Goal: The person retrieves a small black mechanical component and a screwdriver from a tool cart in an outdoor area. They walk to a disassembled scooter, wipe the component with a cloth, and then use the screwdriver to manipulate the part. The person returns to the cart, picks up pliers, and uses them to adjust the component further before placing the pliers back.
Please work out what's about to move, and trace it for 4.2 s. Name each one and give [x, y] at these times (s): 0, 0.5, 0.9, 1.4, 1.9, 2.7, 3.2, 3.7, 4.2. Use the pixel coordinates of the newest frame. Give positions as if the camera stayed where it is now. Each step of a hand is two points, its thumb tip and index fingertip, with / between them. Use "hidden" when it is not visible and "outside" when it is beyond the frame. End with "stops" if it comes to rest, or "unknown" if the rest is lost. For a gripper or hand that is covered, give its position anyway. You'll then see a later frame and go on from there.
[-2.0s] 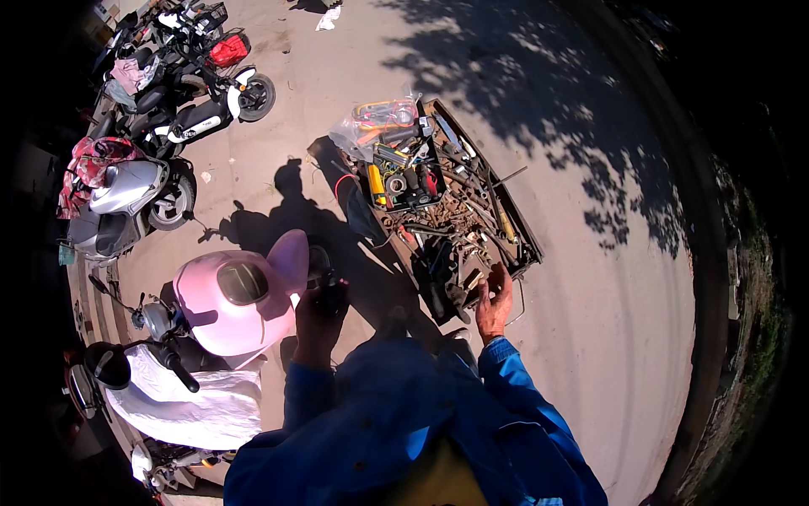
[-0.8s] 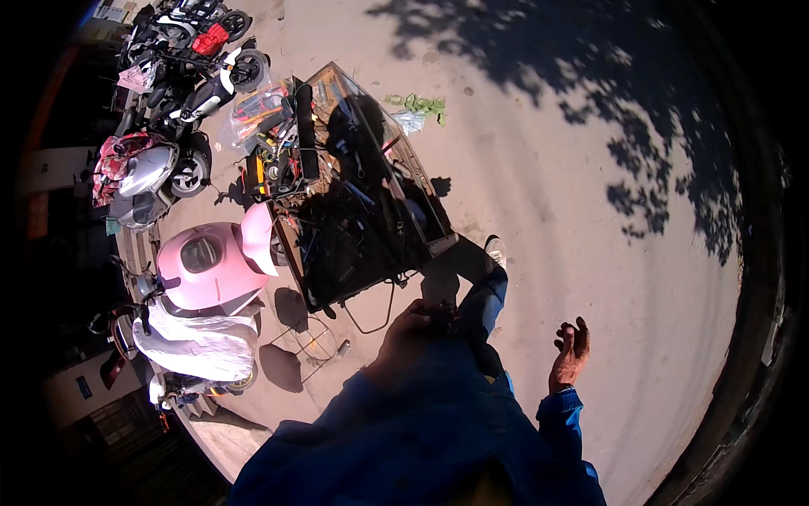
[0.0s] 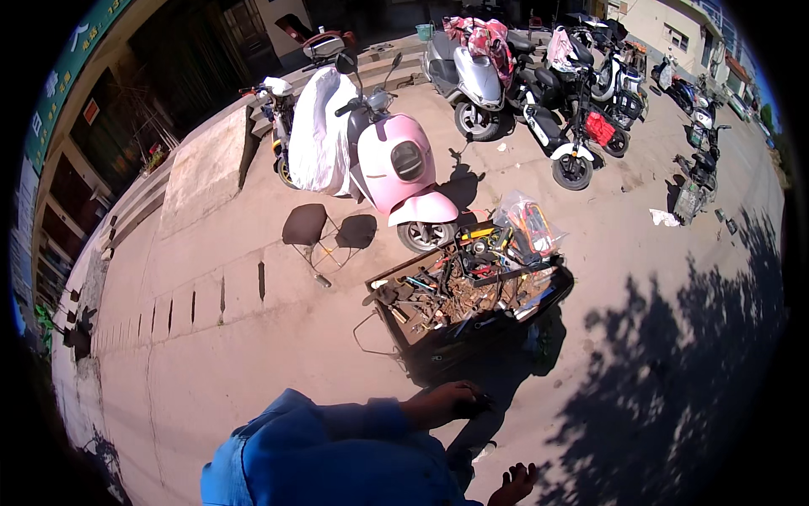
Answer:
small black mechanical component: [474, 405] [503, 440] [491, 449] [492, 452] [487, 449] [560, 439] [605, 406] [623, 343] [668, 281]
left hand: [473, 398]/[479, 395] [495, 436]/[502, 431] [487, 442]/[490, 440] [489, 446]/[490, 446] [485, 444]/[484, 444] [562, 432]/[565, 433] [604, 405]/[606, 403] [618, 332]/[626, 332] [665, 273]/[669, 274]
right hand: [521, 470]/[529, 465] [559, 481]/[563, 475] [517, 488]/[519, 483] [499, 471]/[498, 468] [485, 466]/[485, 462] outside/[534, 502] outside outside [597, 476]/[596, 477]

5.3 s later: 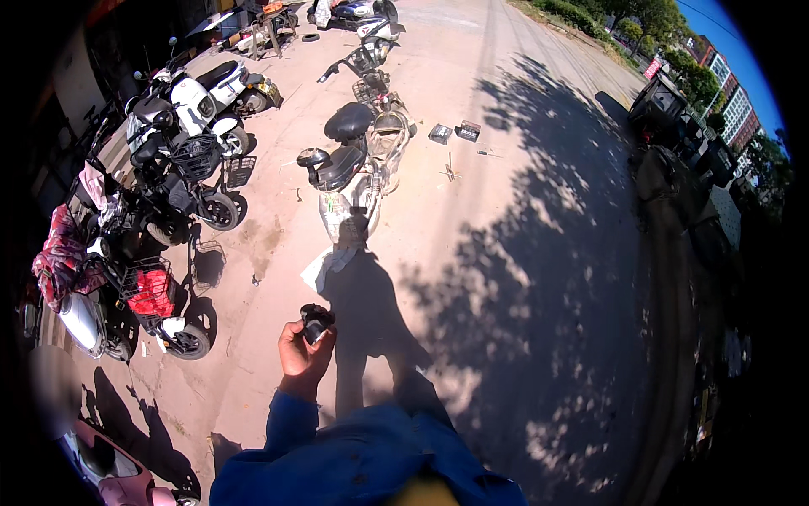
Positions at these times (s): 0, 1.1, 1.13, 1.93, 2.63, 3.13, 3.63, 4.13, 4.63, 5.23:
small black mechanical component: [315, 321] [407, 106] [409, 105] [430, 116] [415, 134] [425, 109] [431, 77] [427, 105] [426, 103] [433, 84]
metal pliers: [449, 171] [449, 171] [449, 171] [449, 171] [446, 179] [450, 128] [458, 78] [469, 96] [455, 94] [450, 83]
left hand: [300, 324]/[313, 311] [397, 101]/[403, 102] [398, 100]/[404, 102] [424, 112]/[425, 117] [410, 129]/[411, 136] [420, 106]/[421, 112] [426, 74]/[426, 79] [417, 104]/[421, 106] [411, 100]/[418, 103] [422, 76]/[425, 83]
right hand: [487, 455]/[494, 450] [539, 255]/[540, 256] [537, 249]/[538, 250] [452, 165]/[454, 170] [447, 184]/[448, 187] [451, 135]/[448, 136] [464, 82]/[454, 84] [474, 97]/[467, 101] [475, 91]/[464, 99] [468, 76]/[452, 73]

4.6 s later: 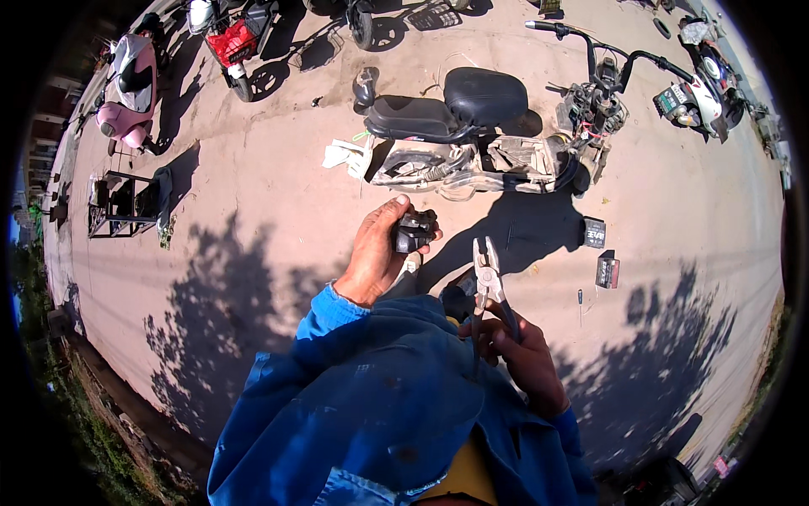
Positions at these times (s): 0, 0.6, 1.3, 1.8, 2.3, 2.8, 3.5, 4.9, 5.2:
small black mechanical component: [415, 230] [467, 233] [461, 222] [459, 236] [466, 250] [478, 263] [477, 264] [469, 244] [466, 242]
metal pliers: [489, 286] [515, 266] [512, 258] [505, 275] [510, 283] [518, 291] [520, 296] [556, 271] [554, 266]
left hand: [400, 198]/[413, 214] [472, 199]/[473, 210] [469, 198]/[462, 210] [466, 222]/[460, 225] [470, 225]/[466, 234] [486, 248]/[479, 249] [483, 244]/[483, 247] [462, 225]/[477, 232] [457, 223]/[472, 229]
right hand: [496, 332]/[481, 306] [548, 310]/[539, 271] [543, 295]/[529, 257] [535, 302]/[525, 269] [531, 316]/[527, 277] [541, 326]/[534, 292] [528, 338]/[524, 304] [543, 303]/[541, 287] [543, 296]/[538, 277]

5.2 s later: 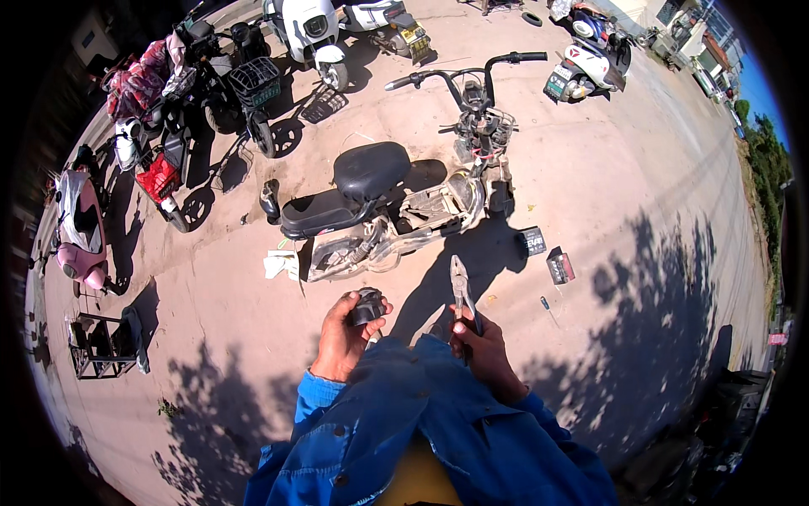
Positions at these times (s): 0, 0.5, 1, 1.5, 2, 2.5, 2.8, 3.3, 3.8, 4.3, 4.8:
small black mechanical component: [368, 306] [371, 305] [371, 301] [382, 296] [391, 300] [388, 301] [377, 301] [264, 323] [224, 380] [237, 414] [290, 401]
metal pliers: [463, 293] [466, 288] [474, 290] [463, 301] [449, 311] [430, 315] [425, 319] [478, 302] [461, 277] [381, 288] [301, 331]
left hand: [352, 294]/[370, 293] [359, 291]/[375, 292] [360, 287]/[372, 289] [368, 280]/[387, 282] [379, 282]/[394, 282] [371, 288]/[382, 286] [358, 290]/[372, 288] [251, 322]/[263, 305] [214, 384]/[217, 365] [227, 422]/[229, 403] [285, 405]/[289, 397]
right hand: [456, 324]/[451, 310] [458, 319]/[450, 304] [462, 316]/[453, 310] [459, 325]/[457, 314] [454, 333]/[455, 318] [446, 337]/[443, 318] [441, 340]/[438, 317] [471, 329]/[467, 314] [452, 304]/[441, 295] [389, 314]/[383, 314] [309, 344]/[319, 345]

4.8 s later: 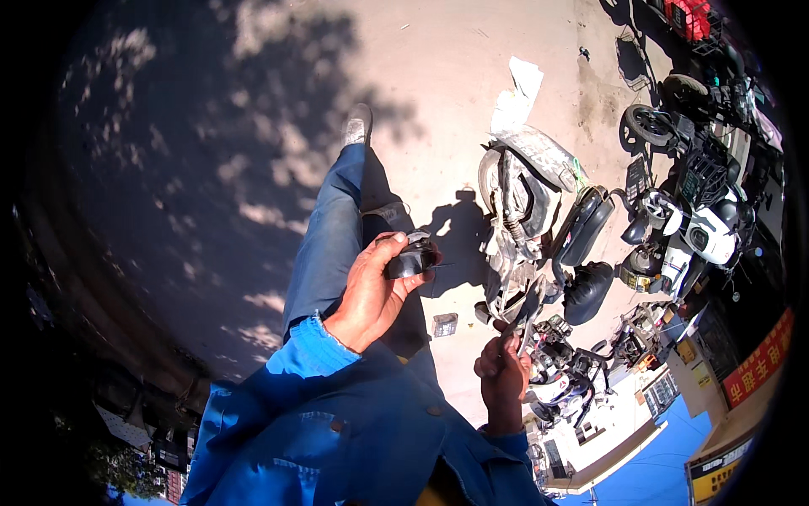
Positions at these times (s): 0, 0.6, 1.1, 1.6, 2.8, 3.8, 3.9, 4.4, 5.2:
small black mechanical component: [412, 257] [424, 209] [443, 195] [444, 193] [443, 207] [418, 223] [417, 223] [507, 306] [466, 408]
metal pliers: [527, 316] [483, 235] [490, 221] [477, 220] [481, 229] [468, 349] [444, 369] hidden hidden
left hand: [398, 237]/[413, 239] [424, 203]/[423, 206] [443, 195]/[440, 196] [445, 193]/[436, 197] [443, 207]/[434, 213] [413, 215]/[412, 216] [414, 213]/[411, 214] [518, 298]/[511, 294] [478, 406]/[470, 404]
right hand: [512, 337]/[497, 325] [474, 251]/[463, 258] [480, 235]/[474, 243] [469, 231]/[463, 243] [477, 236]/[469, 250] [456, 361]/[454, 362] [431, 379]/[427, 381] [306, 371]/[299, 371] [291, 348]/[284, 345]

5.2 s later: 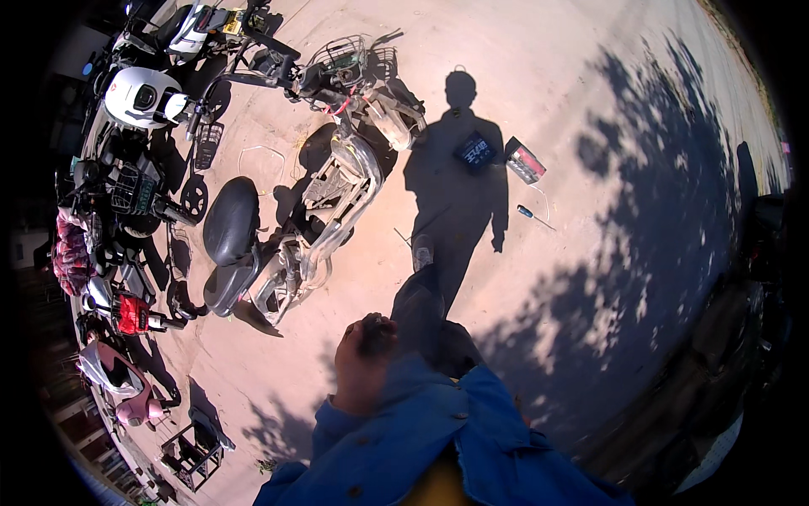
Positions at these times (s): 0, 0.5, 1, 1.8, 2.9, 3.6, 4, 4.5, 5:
small black mechanical component: [374, 334] [427, 209] [512, 133] [496, 116] [516, 111] [399, 410] [404, 493] [318, 505] outside
metal pliers: hidden hidden hidden [578, 235] [603, 105] hidden hidden [114, 376] [138, 411]
left hand: [353, 326]/[374, 318] [409, 197]/[428, 196] [495, 119]/[504, 129] [487, 109]/[490, 117] [498, 106]/[503, 106] [387, 424]/[387, 405] [400, 505]/[394, 492] outside/[314, 504] outside/[281, 504]
right hand: [511, 398]/[510, 403] [536, 374]/[535, 380] [562, 340]/[558, 346] [571, 243]/[568, 249] [606, 116]/[601, 122] outside unknown

